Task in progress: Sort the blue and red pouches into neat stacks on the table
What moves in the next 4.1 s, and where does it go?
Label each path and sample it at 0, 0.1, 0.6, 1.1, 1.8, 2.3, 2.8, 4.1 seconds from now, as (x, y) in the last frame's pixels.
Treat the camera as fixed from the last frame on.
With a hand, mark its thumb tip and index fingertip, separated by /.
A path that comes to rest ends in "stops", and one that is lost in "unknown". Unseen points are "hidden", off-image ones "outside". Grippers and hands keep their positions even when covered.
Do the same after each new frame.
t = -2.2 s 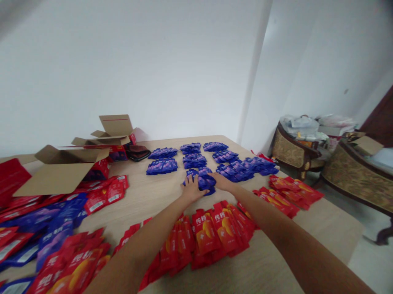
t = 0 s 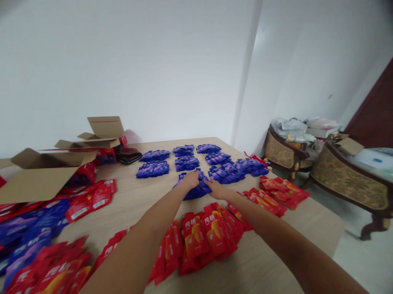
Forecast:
stack of blue pouches: (195, 187) (195, 186) (191, 183) (191, 186) (192, 186) (192, 186) (193, 185) (187, 182)
left hand: (197, 180)/(200, 175) (199, 180)/(200, 178) (201, 189)/(200, 191) (181, 185)/(180, 183) (181, 200)/(181, 194) (182, 195)/(177, 192) (179, 189)/(177, 187) (205, 191)/(203, 180)
right hand: (211, 193)/(202, 181) (211, 194)/(203, 182) (211, 193)/(203, 182) (205, 185)/(201, 180) (199, 187)/(201, 181) (208, 180)/(206, 177) (212, 181)/(208, 177) (212, 183)/(206, 178)

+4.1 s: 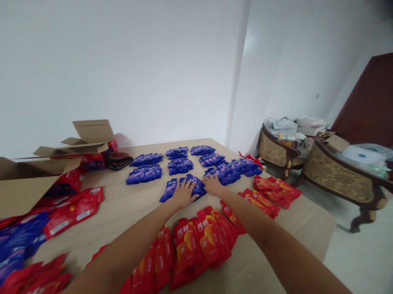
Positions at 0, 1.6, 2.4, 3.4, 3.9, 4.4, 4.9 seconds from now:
left hand: (199, 196)/(197, 184) (211, 181)/(210, 177) (212, 183)/(210, 180) stops
right hand: (206, 187)/(201, 182) (239, 168)/(235, 167) (238, 170)/(233, 169) (233, 168)/(235, 164) (233, 166)/(237, 161) unknown

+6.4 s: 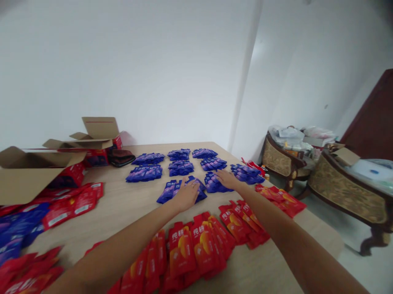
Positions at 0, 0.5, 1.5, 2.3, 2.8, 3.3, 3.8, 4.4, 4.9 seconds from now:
blue pouch: hidden hidden hidden hidden outside outside outside outside (66, 257)
left hand: (198, 192)/(201, 187) (170, 202)/(175, 195) (213, 201)/(215, 196) (4, 283)/(32, 252) outside outside outside outside (63, 262)/(52, 265)
right hand: (218, 177)/(215, 173) (217, 185)/(214, 181) (221, 180)/(224, 175) (99, 244)/(102, 224) outside outside outside outside (61, 267)/(72, 255)

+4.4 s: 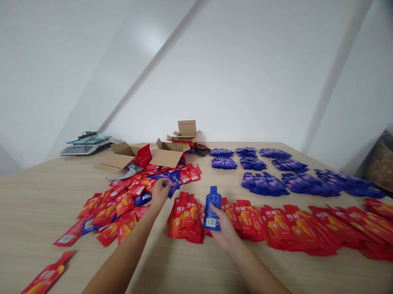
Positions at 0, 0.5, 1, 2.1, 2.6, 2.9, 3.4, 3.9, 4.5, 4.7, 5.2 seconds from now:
blue pouch: (213, 210) (222, 203) (230, 203) (244, 185) (231, 184) (233, 187) (232, 188) (231, 186) (230, 187) (225, 186) (223, 185)
blue pouch: (173, 185) (219, 190) (218, 201) (240, 186) (227, 187) (231, 189) (229, 189) (229, 188) (227, 187) (223, 187) (223, 187)
blue pouch: hidden (172, 180) (172, 180) (177, 179) (225, 188) (231, 188) (227, 186) (223, 180) (221, 182) stops
left hand: (169, 183)/(170, 181) (213, 193)/(213, 191) (222, 213)/(221, 211) (175, 184)/(176, 184) (217, 186)/(215, 196) (195, 180)/(194, 187) (228, 187)/(227, 186) (227, 189)/(225, 186) (231, 194)/(225, 189) (224, 186)/(226, 187) (222, 186)/(226, 187)
right hand: (209, 205)/(207, 205) (220, 193)/(217, 191) (221, 205)/(223, 207) (241, 182)/(239, 175) (224, 186)/(224, 183) (228, 189)/(225, 184) (227, 182)/(227, 181) (228, 187)/(229, 182) (234, 177)/(224, 181) (226, 183)/(228, 177) (226, 185)/(228, 178)

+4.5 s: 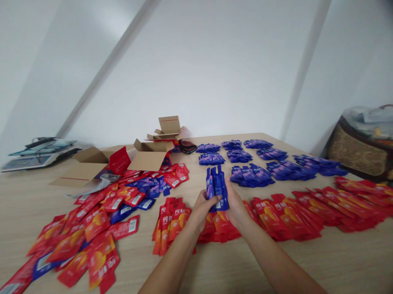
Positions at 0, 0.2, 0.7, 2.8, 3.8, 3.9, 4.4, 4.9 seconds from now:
blue pouch: (210, 189) (210, 191) (213, 191) hidden (216, 197) (216, 196) (222, 193) (222, 191)
bunch of blue pouches: (149, 185) (149, 185) (149, 185) (160, 176) (162, 185) (162, 184) (177, 182) (205, 201)
left hand: (222, 196)/(215, 191) (214, 188)/(216, 188) (212, 188)/(215, 188) (164, 181)/(156, 174) (170, 189)/(162, 185) (167, 188)/(162, 185) (170, 180)/(169, 177) (198, 184)/(194, 181)
right hand: (224, 177)/(213, 182) (216, 186)/(217, 177) (215, 187)/(217, 179) unknown

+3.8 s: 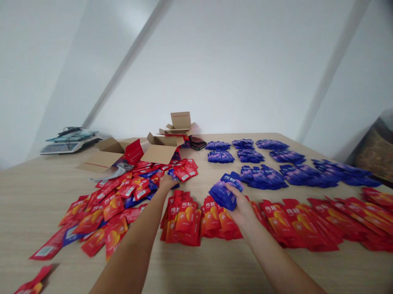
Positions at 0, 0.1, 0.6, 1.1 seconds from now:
bunch of blue pouches: (171, 177) (171, 177) (186, 176) (214, 198)
left hand: (178, 182)/(171, 177) (175, 181)/(171, 178) (179, 173)/(178, 170) (207, 180)/(202, 177)

